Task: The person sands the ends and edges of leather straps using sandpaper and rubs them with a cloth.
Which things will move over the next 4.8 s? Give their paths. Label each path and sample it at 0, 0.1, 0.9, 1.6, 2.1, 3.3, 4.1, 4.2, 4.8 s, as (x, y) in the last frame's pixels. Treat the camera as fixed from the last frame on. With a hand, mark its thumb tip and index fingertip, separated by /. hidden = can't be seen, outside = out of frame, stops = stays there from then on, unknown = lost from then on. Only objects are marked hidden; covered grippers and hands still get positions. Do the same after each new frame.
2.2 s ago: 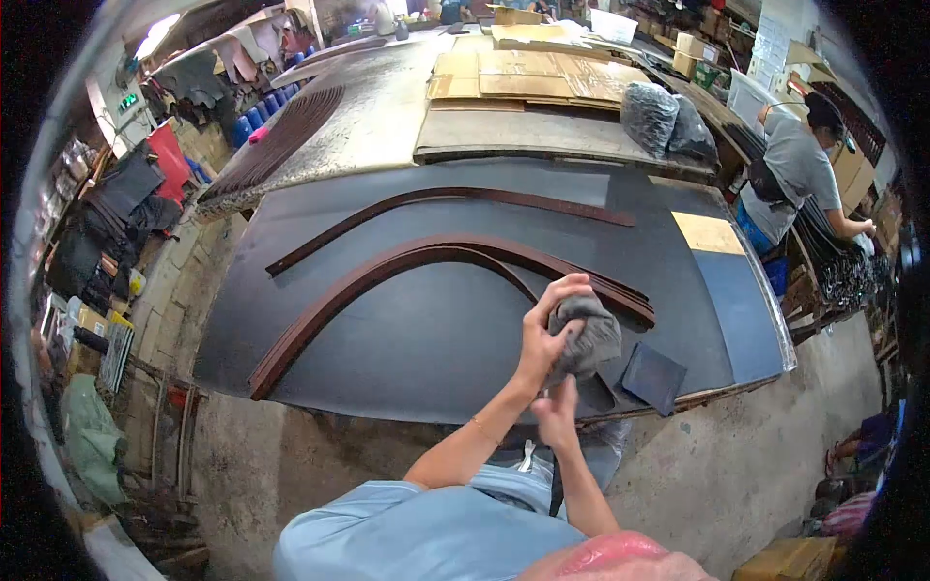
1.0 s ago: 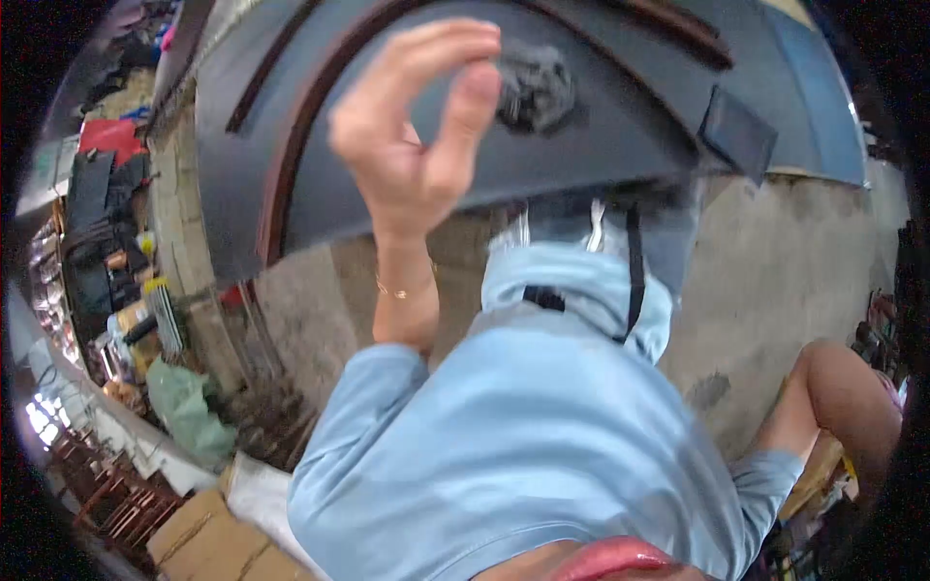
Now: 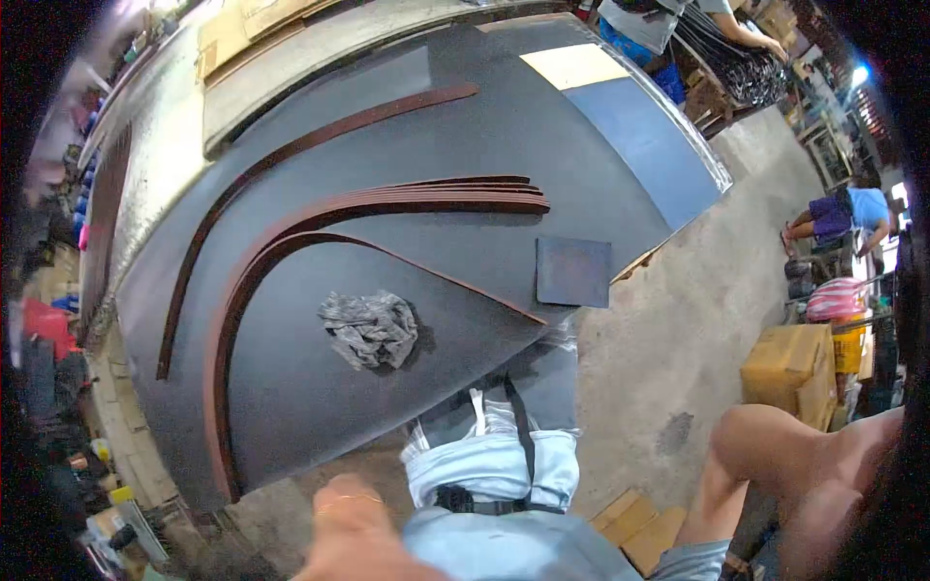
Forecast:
dark-backed red sandpaper sheet: (573, 272) (573, 272) (573, 272) (573, 272) (573, 272) (561, 275) (557, 267) (543, 278) (562, 259)
brown leather strap: (308, 237) (308, 237) (308, 237) (308, 237) (308, 237) (328, 232) (333, 234) (333, 234) (341, 224)
left hand: (450, 580)/(496, 529) outside/(497, 530) outside/(503, 540) (486, 553)/(505, 524) (519, 319)/(518, 278) (513, 296)/(513, 293) (513, 299)/(512, 295) (512, 296)/(512, 293) (484, 256)/(473, 260)

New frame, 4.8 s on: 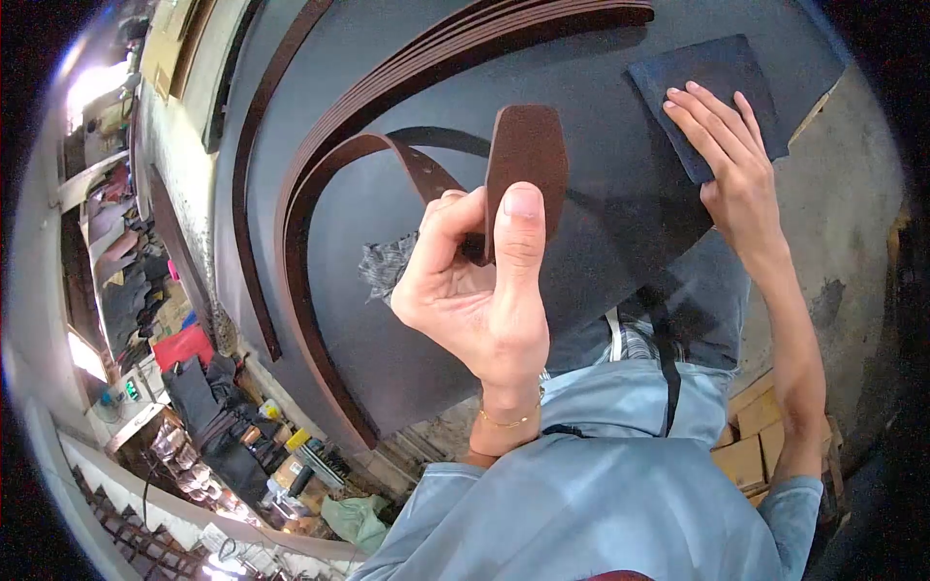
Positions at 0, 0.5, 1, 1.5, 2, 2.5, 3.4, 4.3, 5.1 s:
dark-backed red sandpaper sheet: (706, 107) (708, 107) (710, 109) (711, 106) (690, 86) (681, 174) (689, 144) (702, 145) (697, 146)
left hand: (528, 181)/(510, 189) (557, 196)/(530, 196) (626, 186)/(616, 166) (624, 172)/(625, 154) (619, 170)/(625, 146) (623, 170)/(617, 164) (627, 171)/(616, 174) stops
right hand: (725, 160)/(672, 102) (724, 158)/(673, 103) (721, 161)/(672, 105) (717, 157)/(675, 106) (708, 113)/(692, 87) (679, 196)/(652, 162) (686, 167)/(654, 136) (690, 164)/(660, 137) (679, 168)/(652, 140)

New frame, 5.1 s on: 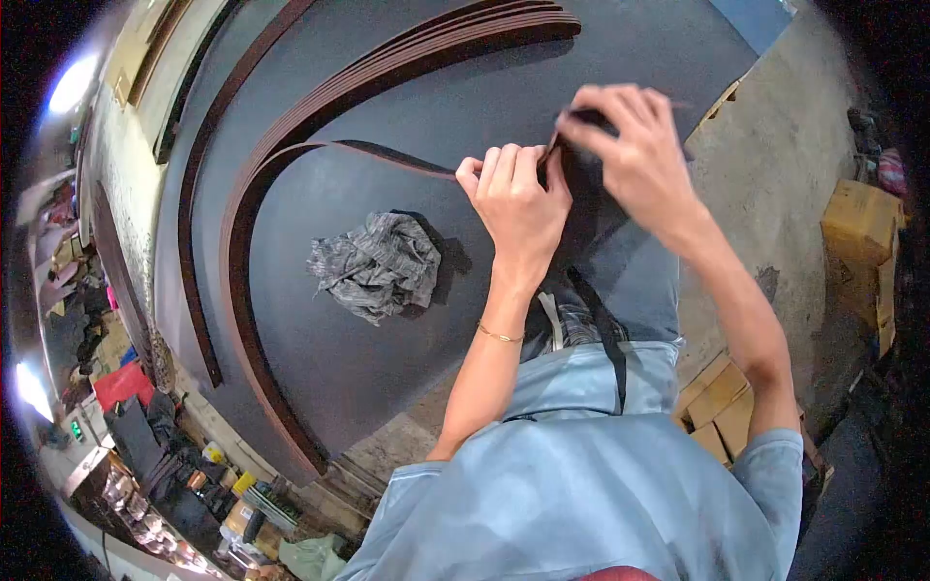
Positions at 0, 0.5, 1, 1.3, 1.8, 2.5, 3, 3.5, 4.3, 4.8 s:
dark-backed red sandpaper sheet: (613, 125) (622, 117) (620, 120) (605, 146) (656, 110) stops
brown leather strap: (307, 144) (305, 146) (302, 146) (306, 145) (233, 262) (218, 398) (221, 367) (228, 351) (202, 369) (218, 353)
left hand: (553, 156)/(544, 158) (550, 156)/(542, 160) (553, 157)/(543, 162) (549, 149)/(540, 154) (525, 164)/(484, 154) (495, 326)/(340, 308) (465, 307)/(332, 171) (464, 316)/(380, 202) (582, 295)/(508, 360) (566, 307)/(483, 335)
right hand: (599, 146)/(575, 126) (605, 135)/(583, 114) (603, 136)/(580, 113) (593, 165)/(564, 147) (596, 103)/(607, 72) stops

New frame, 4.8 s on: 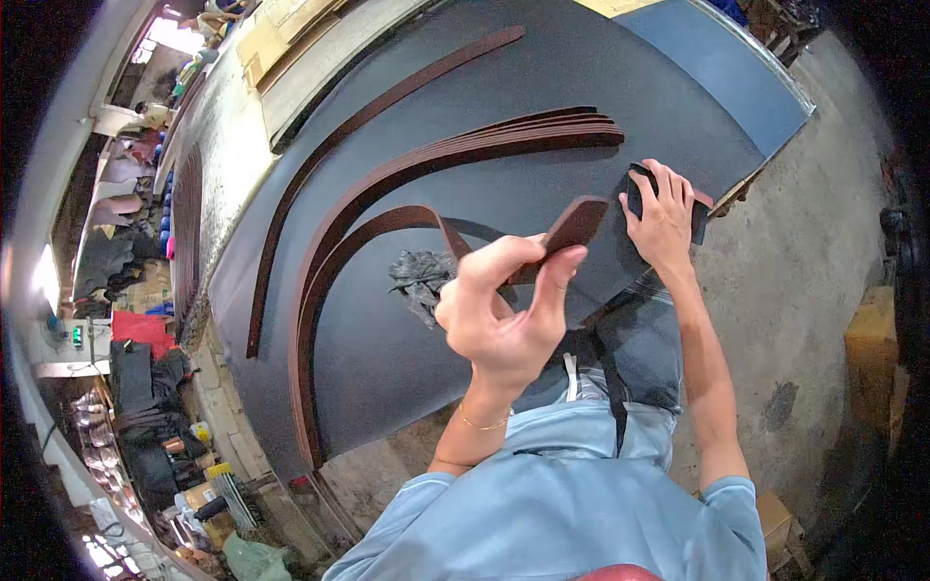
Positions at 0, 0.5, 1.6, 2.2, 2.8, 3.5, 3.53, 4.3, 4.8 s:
brown leather strap: (400, 218) (414, 203) (386, 211) (391, 229) (375, 219) (381, 227) (381, 228) (390, 236) (397, 233)
left hand: (570, 246)/(532, 242) (579, 234)/(595, 203) (640, 261)/(625, 236) (654, 278)/(614, 240) (648, 290)/(632, 291) (655, 294)/(630, 309) (656, 294)/(632, 307) (654, 287)/(641, 297) (622, 255)/(624, 241)

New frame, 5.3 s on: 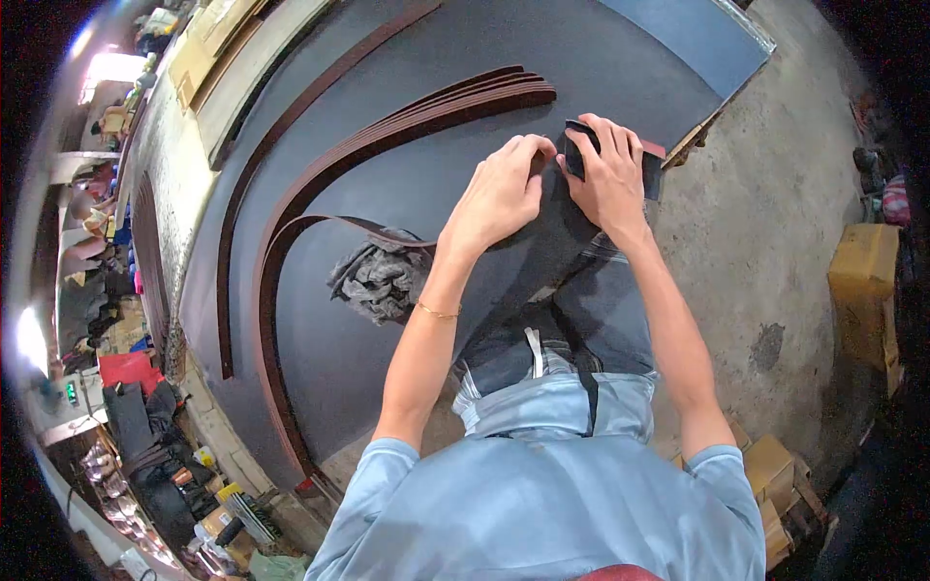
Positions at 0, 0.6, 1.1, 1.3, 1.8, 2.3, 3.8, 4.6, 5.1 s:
dark-backed red sandpaper sheet: (610, 161) (611, 135) (618, 136) (610, 161) (586, 234) (558, 209) (601, 238) (598, 212) (601, 217)
brown leather strap: (320, 218) (324, 198) (323, 207) (316, 206) (308, 219) (298, 233) (269, 285) stops
left hand: (540, 171)/(543, 152) (505, 205)/(500, 190) (525, 188)/(535, 159) (523, 217)/(526, 167) (522, 211)/(527, 180) (532, 232)/(531, 198) (528, 242)/(534, 208) (537, 244)/(536, 230) (494, 239)/(499, 212)
right hand: (566, 158)/(572, 130) (593, 142)/(590, 128) (630, 162)/(607, 125) (627, 159)/(620, 125) (579, 267)/(591, 200) (564, 271)/(541, 224) (610, 247)/(605, 200) (606, 222)/(602, 175) (606, 239)/(594, 182)

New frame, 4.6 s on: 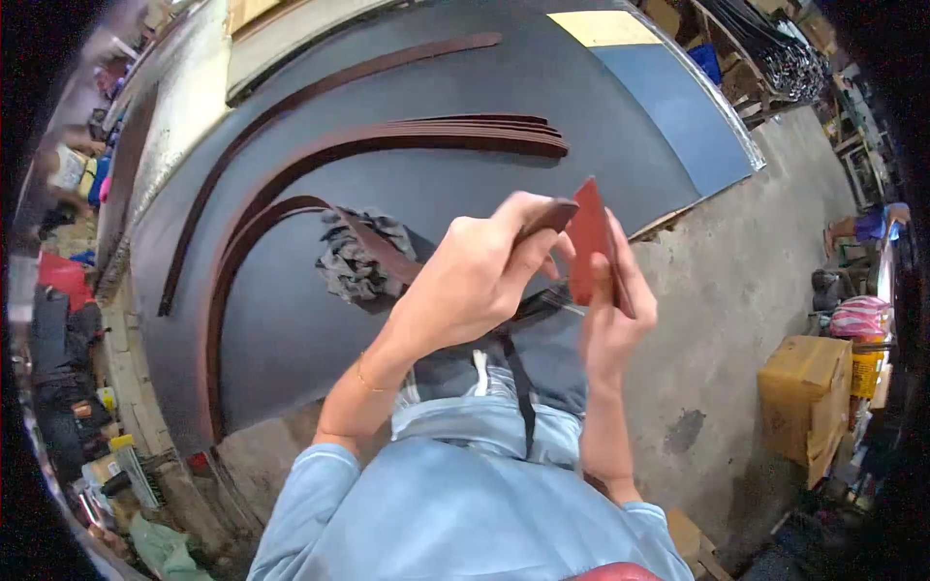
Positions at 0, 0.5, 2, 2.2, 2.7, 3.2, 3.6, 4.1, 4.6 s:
dark-backed red sandpaper sheet: (593, 244) (603, 242) (582, 221) (573, 212) (541, 238) (565, 197) (613, 236) stops
left hand: (559, 243)/(555, 236) (533, 228)/(538, 212) (505, 190)/(517, 198) (514, 199)/(522, 205) (500, 222)/(514, 201) (510, 215)/(506, 216) (521, 226)/(519, 220) (527, 258)/(531, 241) (516, 234)/(523, 236)
right hand: (596, 254)/(605, 217) (598, 262)/(606, 215) (581, 247)/(578, 188) (576, 245)/(567, 178) (562, 288)/(544, 227) (573, 235)/(568, 186) (535, 238)/(543, 187) (558, 224)/(522, 225) (543, 214)/(488, 206)

